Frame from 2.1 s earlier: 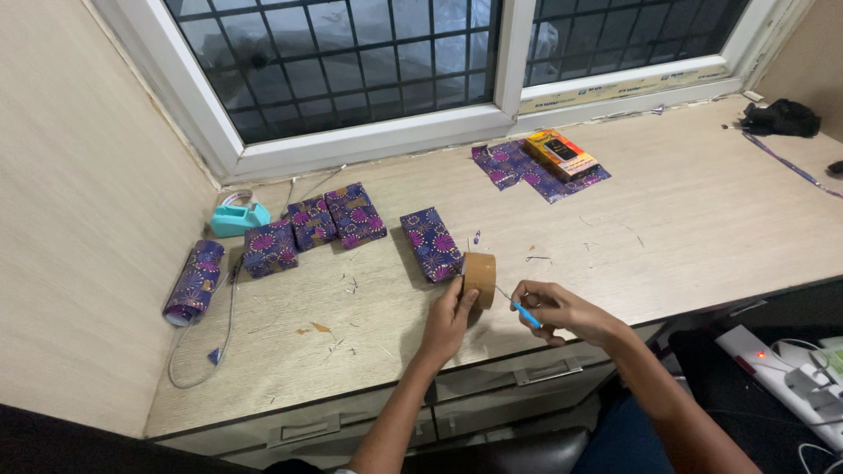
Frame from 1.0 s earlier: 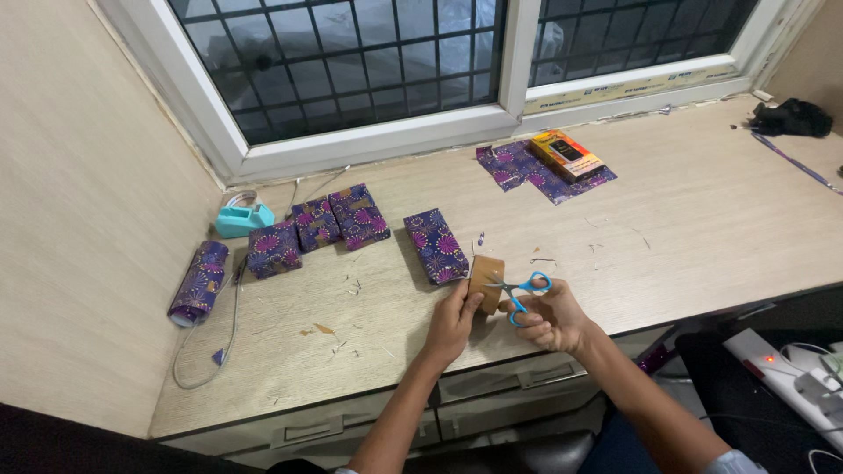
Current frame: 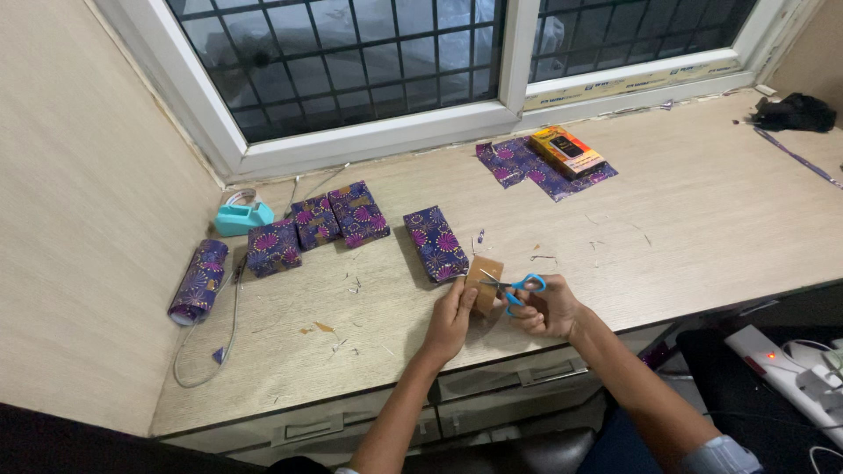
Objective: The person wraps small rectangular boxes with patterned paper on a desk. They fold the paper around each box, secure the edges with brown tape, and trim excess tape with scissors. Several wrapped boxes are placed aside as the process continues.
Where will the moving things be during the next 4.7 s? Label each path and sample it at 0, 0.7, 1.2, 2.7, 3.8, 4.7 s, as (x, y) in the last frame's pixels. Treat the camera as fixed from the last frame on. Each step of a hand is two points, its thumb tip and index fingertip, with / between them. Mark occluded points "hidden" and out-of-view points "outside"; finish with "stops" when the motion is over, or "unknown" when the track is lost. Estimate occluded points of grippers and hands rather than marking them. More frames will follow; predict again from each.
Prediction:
blue-handled scissors: (508, 288) (507, 295) (498, 298) (509, 296) (530, 274) (575, 269)
right hand: (528, 283)/(513, 299) (517, 299)/(510, 296) (525, 292)/(498, 293) (521, 295)/(522, 303) (541, 292)/(537, 273) (502, 281)/(486, 251)

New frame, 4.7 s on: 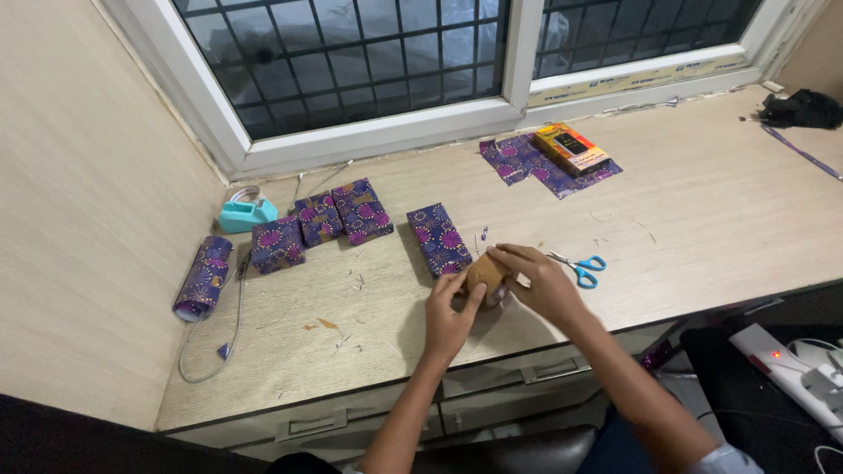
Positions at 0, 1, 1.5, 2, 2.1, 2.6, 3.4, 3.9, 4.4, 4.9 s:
brown packing tape roll: (489, 279) (484, 283) (486, 283) (484, 284) (484, 283) (483, 283) (535, 249) (537, 242) stops
left hand: (485, 287)/(473, 266) (458, 279)/(457, 281) (454, 275)/(459, 279) (453, 275)/(455, 281) (442, 273)/(448, 279) (433, 275)/(439, 278) (429, 272)/(444, 273) (438, 273)/(453, 285) (443, 275)/(452, 292) (437, 275)/(445, 284)
right hand: (504, 278)/(488, 247) (503, 287)/(484, 270) (508, 284)/(489, 267) (506, 284)/(487, 268) (508, 285)/(489, 265) (487, 299)/(498, 254) (541, 274)/(567, 249) (521, 277)/(531, 266) (451, 295)/(465, 273) (468, 287)/(468, 279)

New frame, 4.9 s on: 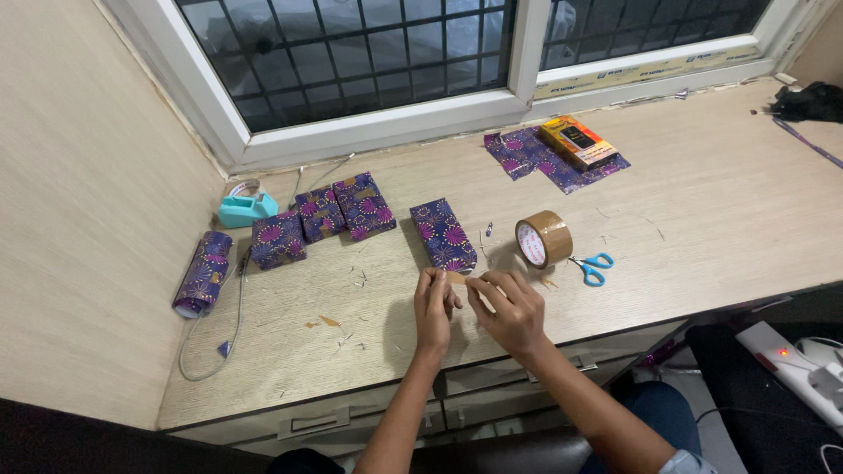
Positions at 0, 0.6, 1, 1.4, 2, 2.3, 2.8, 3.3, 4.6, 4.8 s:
small strip of brown tape: (456, 278) (474, 264) (451, 235) (447, 239) (446, 240) (452, 224) (466, 209) (464, 232) hidden hidden
left hand: (440, 272)/(448, 281) (433, 276)/(429, 271) (445, 283)/(442, 269) (444, 281)/(440, 273) (438, 279)/(440, 269) (437, 269)/(446, 253) stops
right hand: (471, 284)/(471, 276) (487, 269)/(487, 260) (471, 278)/(464, 228) (468, 271)/(454, 232) (471, 264)/(453, 231) (471, 271)/(464, 218) (470, 268)/(478, 208) (475, 260)/(471, 225) (460, 269)/(466, 265) (457, 269)/(464, 264)

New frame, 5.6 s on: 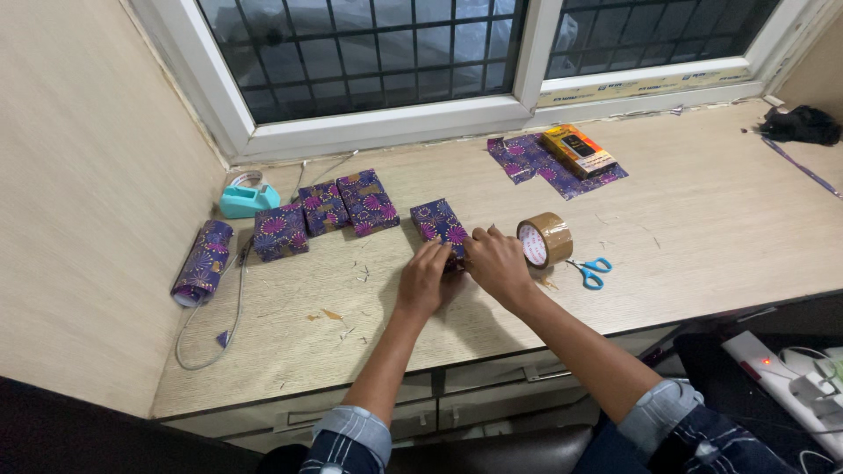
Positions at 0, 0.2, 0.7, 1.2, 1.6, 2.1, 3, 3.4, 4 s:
long box wrapped in purple paper: (440, 233) (442, 235) (445, 234) (446, 234) (447, 234) (449, 231) (460, 230) (465, 229) (454, 231)
left hand: (465, 270)/(447, 247) (445, 260)/(449, 244) (455, 270)/(451, 251) (454, 269)/(453, 249) (458, 269)/(453, 250) (456, 265)/(457, 252) (420, 246)/(411, 216) (423, 245)/(414, 227) (413, 248)/(406, 232)
right hand: (470, 260)/(473, 247) (462, 264)/(474, 248) (477, 255)/(481, 238) (473, 250)/(469, 246) (470, 254)/(473, 235) (482, 238)/(476, 228) (505, 242)/(497, 228) (518, 228)/(513, 221) (495, 242)/(498, 227)

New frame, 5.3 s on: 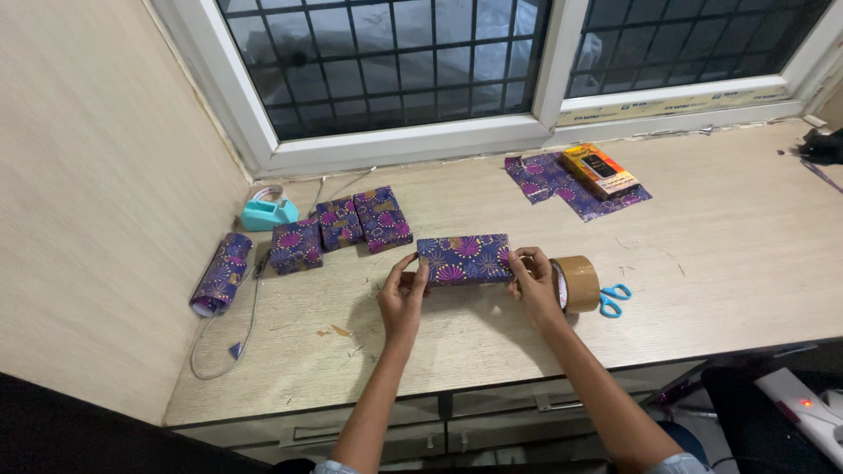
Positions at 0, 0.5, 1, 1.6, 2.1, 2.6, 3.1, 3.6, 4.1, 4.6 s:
left hand: (426, 267)/(420, 257) (423, 267)/(417, 257) (417, 273)/(414, 258) (418, 272)/(416, 256) (418, 268)/(415, 257) (419, 269)/(408, 255) (444, 283)/(430, 250) (450, 286)/(432, 249) (450, 284)/(436, 259) (428, 277)/(423, 257)
right hand: (511, 254)/(512, 258) (509, 257)/(508, 252) (501, 269)/(503, 254) (506, 269)/(502, 255) (509, 262)/(506, 258) (495, 275)/(503, 247) (480, 292)/(483, 257) (479, 296)/(485, 262) (490, 283)/(500, 262) (493, 286)/(492, 276)

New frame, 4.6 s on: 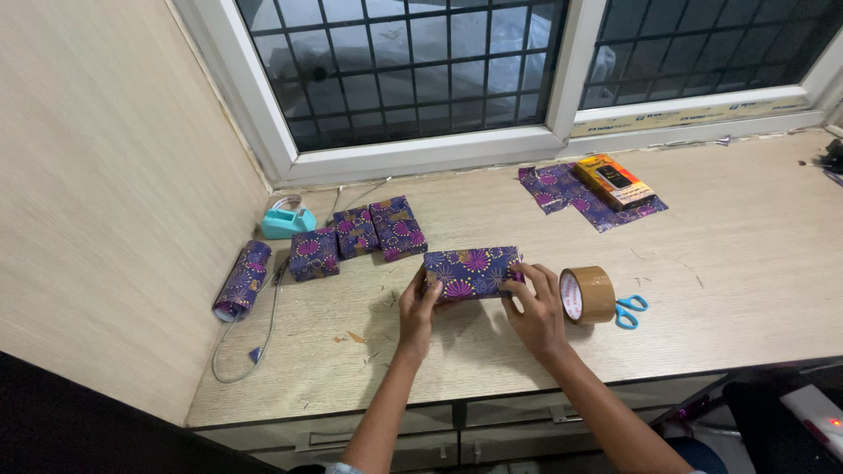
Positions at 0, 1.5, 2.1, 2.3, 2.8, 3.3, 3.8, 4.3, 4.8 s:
long box wrapped in purple paper: (472, 273) (477, 263) (475, 264) (475, 266) (473, 272) (386, 241) (369, 234) (355, 224) (356, 220)
left hand: (442, 284)/(436, 263) (443, 278)/(431, 265) (421, 275)/(429, 259) (422, 273)/(429, 259) (453, 299)/(409, 257) (402, 266)/(354, 251) (379, 257)/(348, 249) (368, 249)/(341, 245) (367, 244)/(344, 238)
right hand: (507, 294)/(506, 284) (515, 281)/(522, 268) (530, 272)/(524, 270) (520, 278)/(522, 269) (529, 271)/(519, 261) (517, 277)/(507, 269) (517, 279)/(507, 274) (514, 280)/(505, 276) (511, 284)/(504, 280)

